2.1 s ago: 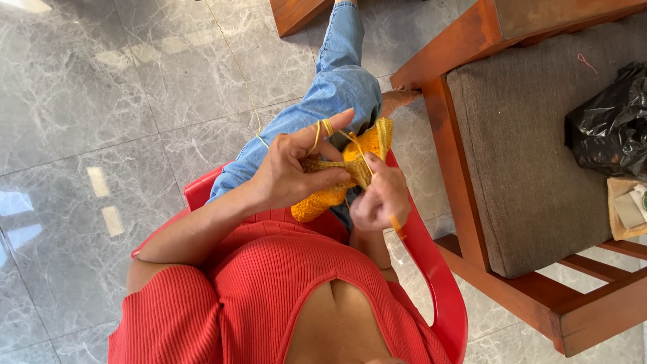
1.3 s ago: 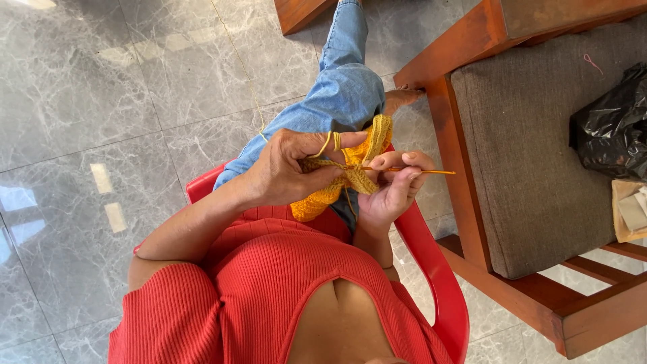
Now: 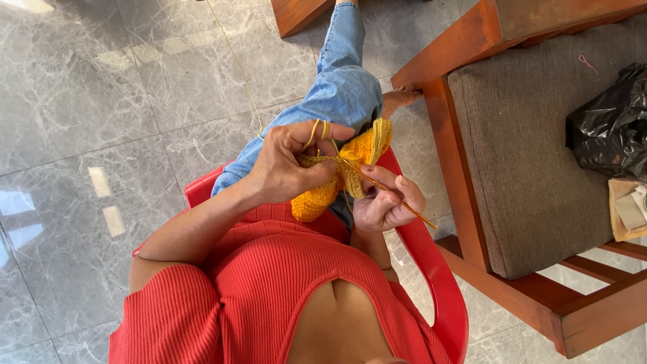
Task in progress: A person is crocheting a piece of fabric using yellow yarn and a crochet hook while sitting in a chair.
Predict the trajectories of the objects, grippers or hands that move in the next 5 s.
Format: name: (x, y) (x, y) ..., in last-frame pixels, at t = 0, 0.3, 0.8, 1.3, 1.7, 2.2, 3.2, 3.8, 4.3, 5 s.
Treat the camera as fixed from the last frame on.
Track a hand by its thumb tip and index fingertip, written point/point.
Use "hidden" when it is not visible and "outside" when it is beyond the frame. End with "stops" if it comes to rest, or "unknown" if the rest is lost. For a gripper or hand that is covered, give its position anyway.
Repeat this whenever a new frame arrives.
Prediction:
orange crochet hook: (392, 195) (399, 171) (384, 168) (387, 177) (386, 177) (376, 196) (400, 190) (382, 186) (381, 179) (385, 190)
left hand: (337, 163)/(348, 132) (336, 166)/(350, 147) (351, 179)/(353, 162) (345, 164)/(355, 94) (343, 180)/(367, 145) (364, 175)/(358, 114) (338, 171)/(350, 159) (358, 174)/(338, 89) (350, 175)/(329, 82) (339, 173)/(343, 98)
right hand: (403, 194)/(410, 180) (410, 172)/(403, 166) (402, 167)/(394, 162) (402, 172)/(391, 167) (406, 175)/(396, 168) (366, 172)/(376, 179) (406, 192)/(401, 183) (381, 188)/(378, 180) (394, 187)/(385, 175) (393, 198)/(391, 189)

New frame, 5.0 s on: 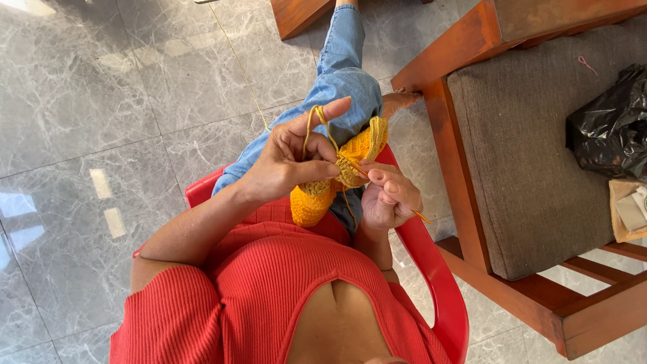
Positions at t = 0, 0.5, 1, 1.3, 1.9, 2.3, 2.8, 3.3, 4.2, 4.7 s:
orange crochet hook: (385, 189) (387, 200) (392, 194) (379, 179) (388, 181) (398, 174) (397, 187) (360, 185) (391, 175) (380, 176)
left hand: (339, 172)/(342, 98) (323, 181)/(358, 137) (320, 183)/(356, 144) (348, 188)/(351, 108) (355, 184)/(356, 112) (345, 179)/(352, 118) (334, 170)/(352, 127) (342, 157)/(351, 111) (344, 171)/(359, 131) (355, 169)/(350, 105)
right hand: (393, 197)/(391, 188) (390, 209)/(386, 201) (397, 199)/(391, 191) (394, 183)/(384, 175) (391, 180)/(390, 169) (418, 176)/(407, 166) (405, 187)/(397, 177) (351, 176)/(351, 169) (404, 174)/(397, 168) (392, 180)/(389, 171)

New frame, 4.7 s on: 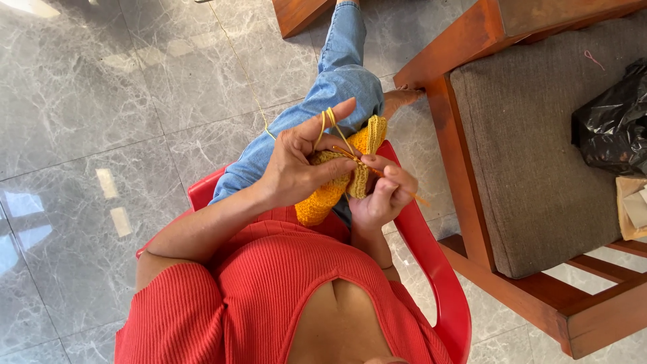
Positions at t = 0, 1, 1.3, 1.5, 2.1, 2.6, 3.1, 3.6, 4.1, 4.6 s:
orange crochet hook: (382, 176) (390, 196) (399, 192) (396, 173) (386, 172) (385, 174) (370, 194) (391, 185) (390, 191) (390, 192)
left hand: (356, 169)/(351, 104) (343, 166)/(352, 124) (335, 175)/(353, 155) (339, 181)/(346, 159) (349, 172)/(346, 163) (348, 197)/(345, 94) (359, 181)/(331, 89) (345, 171)/(332, 107) (334, 181)/(349, 103) (323, 174)/(356, 120)
right hand: (394, 180)/(391, 171) (396, 199)/(404, 183) (408, 193)/(406, 178) (410, 172)/(402, 164) (408, 173)/(399, 166) (399, 175)/(393, 169) (368, 191)/(368, 187) (392, 189)/(391, 179) (391, 194)/(390, 186) (394, 198)/(389, 189)

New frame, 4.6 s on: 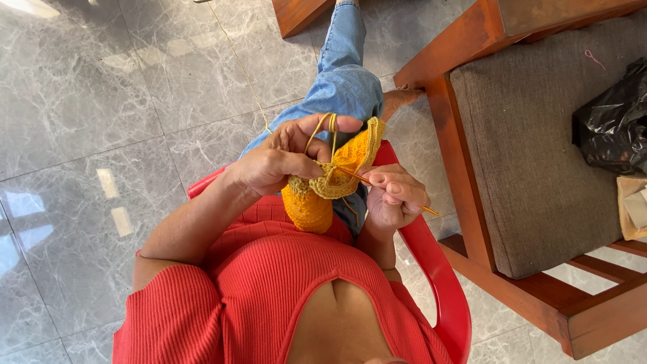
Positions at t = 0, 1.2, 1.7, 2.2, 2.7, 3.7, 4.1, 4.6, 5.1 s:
orange crochet hook: (389, 190) (390, 168) (401, 174) (394, 194) (387, 189) (391, 168) (382, 186) (387, 177) (396, 199)
left hand: (322, 172)/(356, 118) (356, 190)/(364, 121) (341, 177)/(357, 132) (335, 164)/(359, 132) (353, 177)/(352, 108) (317, 160)/(339, 122) (364, 170)/(331, 85) (349, 173)/(334, 84) (339, 172)/(355, 112)
right hand: (393, 197)/(388, 188) (402, 172)/(395, 161) (415, 174)/(404, 168) (391, 187)/(387, 178) (388, 196)/(388, 184) (409, 168)/(397, 164) (382, 188)/(384, 179) (392, 183)/(389, 172) (407, 204)/(405, 189)

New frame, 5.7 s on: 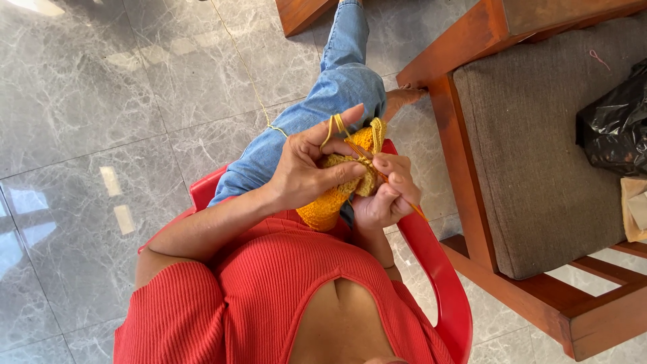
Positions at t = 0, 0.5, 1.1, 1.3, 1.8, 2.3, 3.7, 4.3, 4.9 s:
orange crochet hook: (388, 182) (385, 184) (382, 194) (385, 198) (382, 199) (384, 197) (384, 205) (382, 174) (449, 187)
yellow crocheted fabric: (343, 176) (339, 174) (337, 174) (336, 175) (339, 175) (337, 176) (332, 181) (343, 176) (365, 186)
left hand: (365, 174)/(360, 110) (351, 171)/(346, 102) (343, 163)/(347, 122) (339, 163)/(344, 120) (347, 174)/(348, 111) (341, 166)/(343, 111) (313, 177)/(349, 143) (356, 166)/(358, 121) (343, 225)/(377, 182)
right hand: (391, 186)/(389, 177) (382, 191)/(381, 179) (386, 204)/(387, 192) (385, 207)/(386, 195) (380, 207)/(383, 197) (384, 205)/(386, 193) (385, 213)/(383, 207) (388, 175)/(378, 169) (448, 182)/(434, 184)

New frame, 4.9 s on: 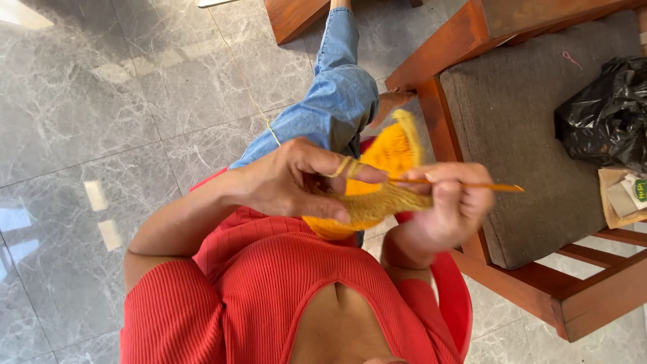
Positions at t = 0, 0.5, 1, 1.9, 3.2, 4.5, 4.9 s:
orange crochet hook: (453, 184) (414, 98) (373, 108) (379, 151) (387, 155) (384, 178) (379, 182)
yellow crocheted fabric: (370, 182) (351, 157) (330, 156) (341, 169) (333, 170) (342, 169) (343, 169)
left hand: (349, 220)/(383, 177) (349, 120)/(375, 95) (324, 106)/(353, 73) (360, 151)/(325, 65) (330, 156)/(345, 96) (339, 152)/(339, 86) (331, 148)/(344, 103)
right hand: (452, 179)/(437, 181) (412, 94)/(404, 95) (364, 103)/(357, 95) (379, 155)/(382, 143) (403, 154)/(393, 149) (389, 178)/(385, 168) (379, 180)/(374, 172)

